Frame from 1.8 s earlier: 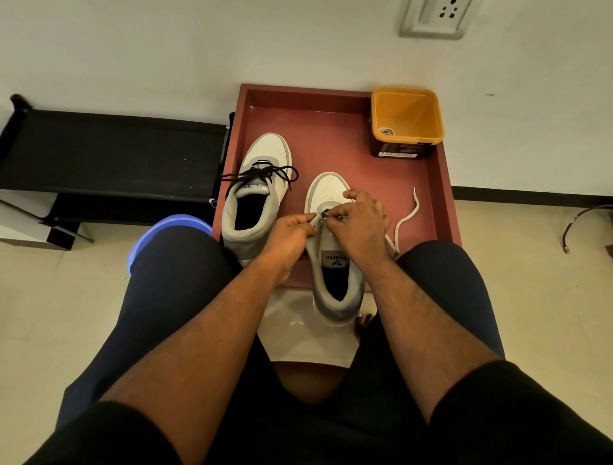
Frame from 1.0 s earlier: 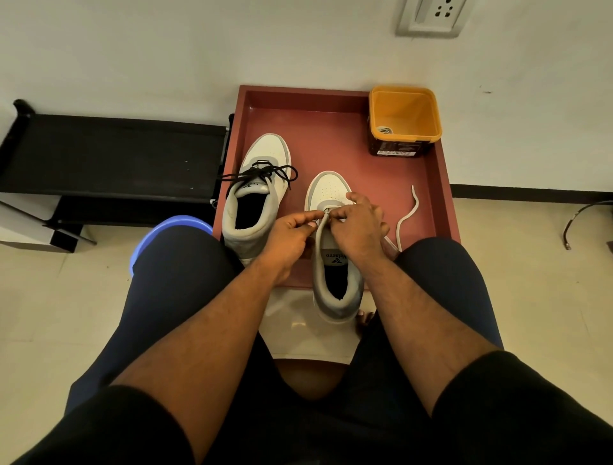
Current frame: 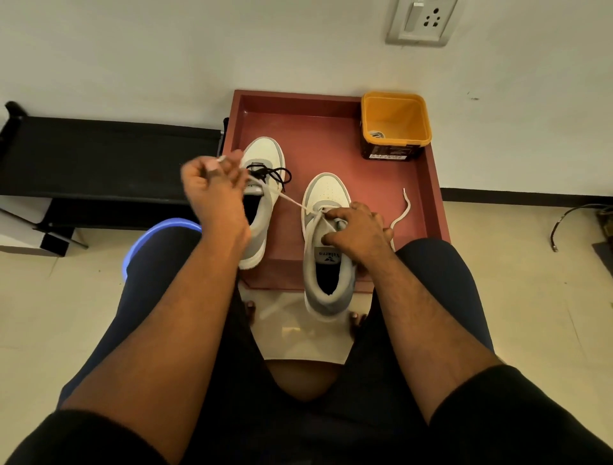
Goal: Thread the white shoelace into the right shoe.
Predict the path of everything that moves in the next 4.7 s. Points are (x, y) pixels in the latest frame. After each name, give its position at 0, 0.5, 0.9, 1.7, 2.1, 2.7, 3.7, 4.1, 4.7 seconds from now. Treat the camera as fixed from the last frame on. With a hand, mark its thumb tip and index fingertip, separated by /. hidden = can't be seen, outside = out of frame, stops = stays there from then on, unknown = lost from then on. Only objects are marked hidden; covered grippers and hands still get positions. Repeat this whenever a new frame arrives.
white shoelace: (305, 208) (323, 215) (324, 216) (325, 215) (313, 206) (325, 208) (332, 217) stops
left hand: (210, 168)/(214, 162) (294, 212)/(307, 186) (305, 217)/(308, 214) (321, 199)/(332, 188) (267, 171)/(265, 161) (306, 206)/(311, 202) (322, 220)/(327, 220) (324, 223)/(328, 224) (324, 226)/(328, 226)
right hand: (325, 236)/(325, 211) (325, 230)/(335, 195) (341, 217)/(335, 216) (351, 199)/(346, 194) (328, 215)/(325, 215) (341, 212)/(340, 204) (339, 229)/(333, 220) (334, 230)/(330, 220) (334, 236)/(326, 222)

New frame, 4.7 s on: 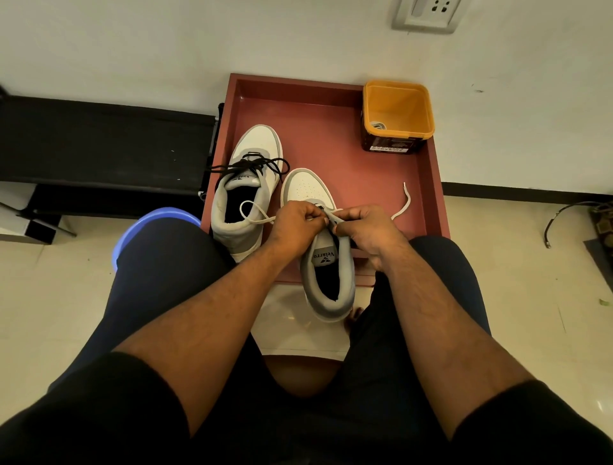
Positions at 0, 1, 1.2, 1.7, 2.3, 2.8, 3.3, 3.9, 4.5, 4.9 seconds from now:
white shoelace: (329, 213) (344, 205) (352, 221) (348, 198) (330, 212) (337, 209) (329, 207) (337, 197) (321, 206) (317, 208)
left hand: (323, 220)/(327, 221) (316, 219)/(322, 207) (319, 217)/(329, 205) (317, 216)/(326, 205) (310, 217)/(315, 181) (307, 210)/(308, 180) (294, 212)/(303, 192) (315, 209)/(315, 218) (302, 211)/(303, 210) (317, 218)/(301, 228)
right hand: (333, 231)/(326, 217) (383, 185)/(381, 181) (383, 176)/(382, 174) (370, 179)/(364, 179) (335, 213)/(333, 218) (354, 216)/(351, 219) (345, 194)/(343, 186) (373, 178)/(373, 174) (328, 212)/(331, 181) (327, 207)/(322, 201)

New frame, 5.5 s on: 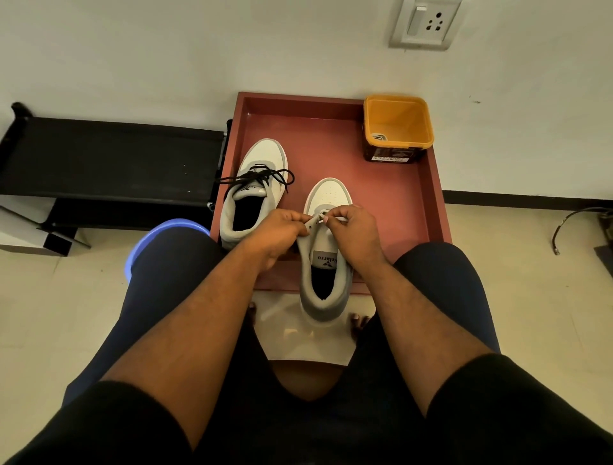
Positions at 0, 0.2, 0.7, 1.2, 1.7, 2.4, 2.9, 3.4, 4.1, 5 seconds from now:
white shoelace: (328, 217) (328, 219) (327, 221) (320, 220) (307, 223) (321, 215) (322, 214) (310, 202) (326, 208) (329, 213)
left hand: (305, 233)/(320, 226) (308, 235)/(322, 229) (308, 222)/(318, 224) (304, 213)/(307, 218) (211, 161)/(192, 148) (289, 208)/(294, 210) (291, 216)/(293, 210) (290, 179)/(289, 167) (311, 206)/(313, 195) (326, 214)/(327, 204)
right hand: (328, 214)/(324, 215) (327, 217)/(323, 217) (325, 221)/(320, 220) (322, 223)/(321, 223) (330, 223)/(340, 200) (337, 204)/(337, 213) (371, 221)/(358, 222) (313, 217)/(315, 205) (341, 208)/(341, 202) (340, 228)/(336, 225)

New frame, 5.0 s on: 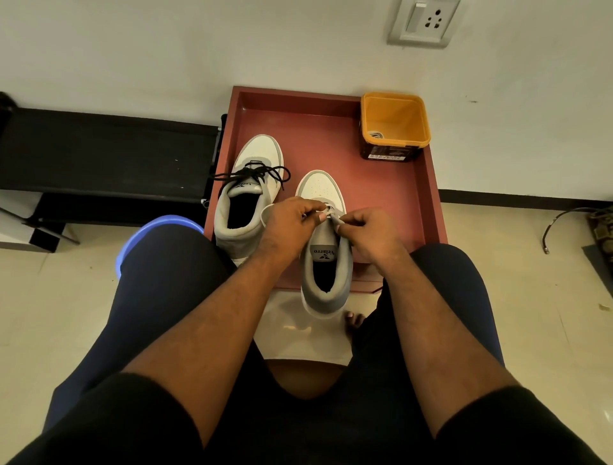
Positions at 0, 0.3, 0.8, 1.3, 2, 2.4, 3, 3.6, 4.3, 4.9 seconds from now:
white shoelace: (326, 211) (324, 211) (321, 213) (322, 212) (333, 220) (357, 223) (337, 219) (356, 214) (326, 209) (315, 216)
left hand: (322, 212)/(324, 202) (328, 220)/(324, 191) (328, 222)/(316, 195) (328, 222)/(322, 200) (330, 224)/(334, 214) (328, 221)/(331, 213) (312, 213)/(308, 186) (352, 231)/(352, 229) (297, 216)/(302, 223) (305, 221)/(301, 226)
right hand: (336, 226)/(332, 223) (338, 227)/(334, 222) (335, 227)/(331, 223) (336, 222)/(332, 224) (341, 229)/(342, 236) (414, 187)/(421, 207) (350, 229)/(344, 233) (357, 193)/(355, 179) (339, 210)/(343, 184) (322, 218)/(320, 218)

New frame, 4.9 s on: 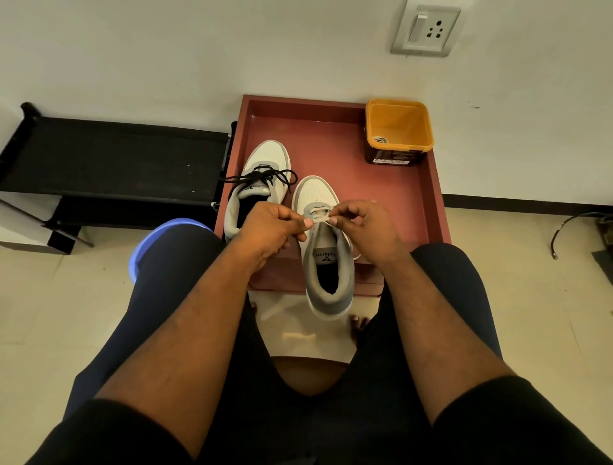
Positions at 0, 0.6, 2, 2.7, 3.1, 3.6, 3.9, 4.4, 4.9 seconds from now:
left hand: (311, 221)/(307, 226) (325, 234)/(317, 236) (246, 186)/(255, 181) (288, 208)/(289, 212) (316, 212)/(319, 221) (306, 197)/(302, 189) (287, 191)/(278, 182) (324, 214)/(324, 208) (333, 224)/(334, 219)
right hand: (328, 219)/(325, 218) (331, 215)/(331, 209) (334, 223)/(328, 208) (338, 225)/(342, 208) (346, 206)/(352, 206) (355, 189)/(337, 195) (340, 214)/(341, 206) (352, 209)/(356, 204) (344, 232)/(342, 225)

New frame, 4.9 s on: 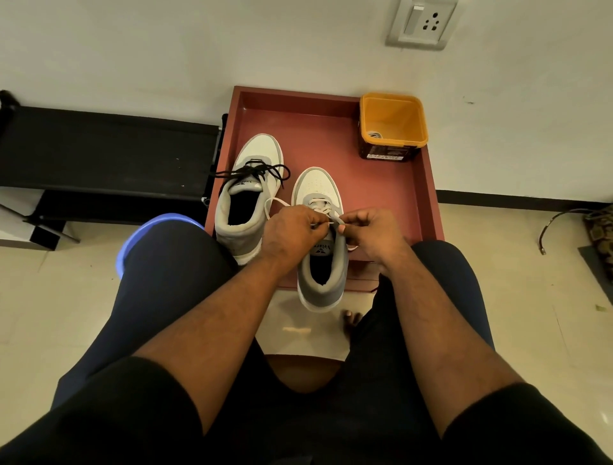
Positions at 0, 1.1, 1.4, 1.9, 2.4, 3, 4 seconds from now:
white shoelace: (324, 211) (323, 217) (339, 221) (350, 216) (335, 234) (343, 216) (312, 223)
left hand: (326, 221)/(328, 215) (325, 223)/(324, 212) (322, 223)/(327, 205) (327, 226)/(331, 215) (324, 225)/(326, 216) (315, 210)/(332, 204) (303, 233)/(302, 235)
right hand: (338, 229)/(336, 222) (340, 219)/(336, 221) (376, 190)/(378, 191) (396, 186)/(404, 198) (349, 243)/(335, 234) (358, 194)/(350, 176) (318, 234)/(312, 220)

